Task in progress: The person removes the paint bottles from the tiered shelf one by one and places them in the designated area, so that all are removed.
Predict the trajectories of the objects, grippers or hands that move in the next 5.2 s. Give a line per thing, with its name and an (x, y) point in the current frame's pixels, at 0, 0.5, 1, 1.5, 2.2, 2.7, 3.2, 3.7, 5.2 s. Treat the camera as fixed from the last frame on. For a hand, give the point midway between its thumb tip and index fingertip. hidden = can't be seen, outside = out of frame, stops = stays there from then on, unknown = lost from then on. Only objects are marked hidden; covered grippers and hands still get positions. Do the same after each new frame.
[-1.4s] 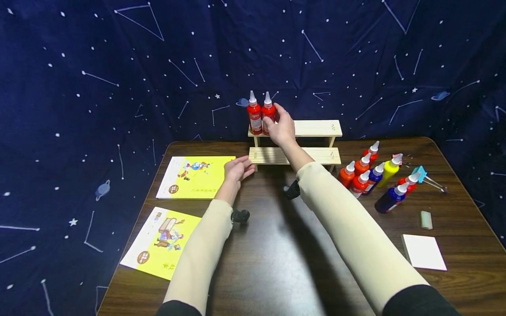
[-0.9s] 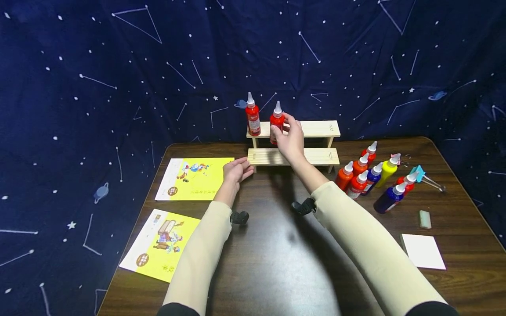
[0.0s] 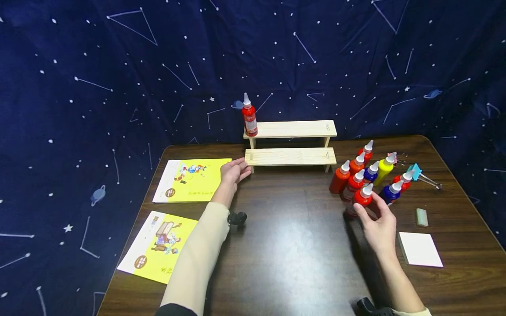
red paint bottle with white nozzle: (250, 118) (250, 118) (250, 118) (250, 118) (250, 118) (250, 118) (250, 119) (260, 133) (383, 209)
right hand: (349, 197) (359, 193) (360, 191) (368, 186) (270, 140) (242, 116) (238, 115) (249, 128) (373, 203)

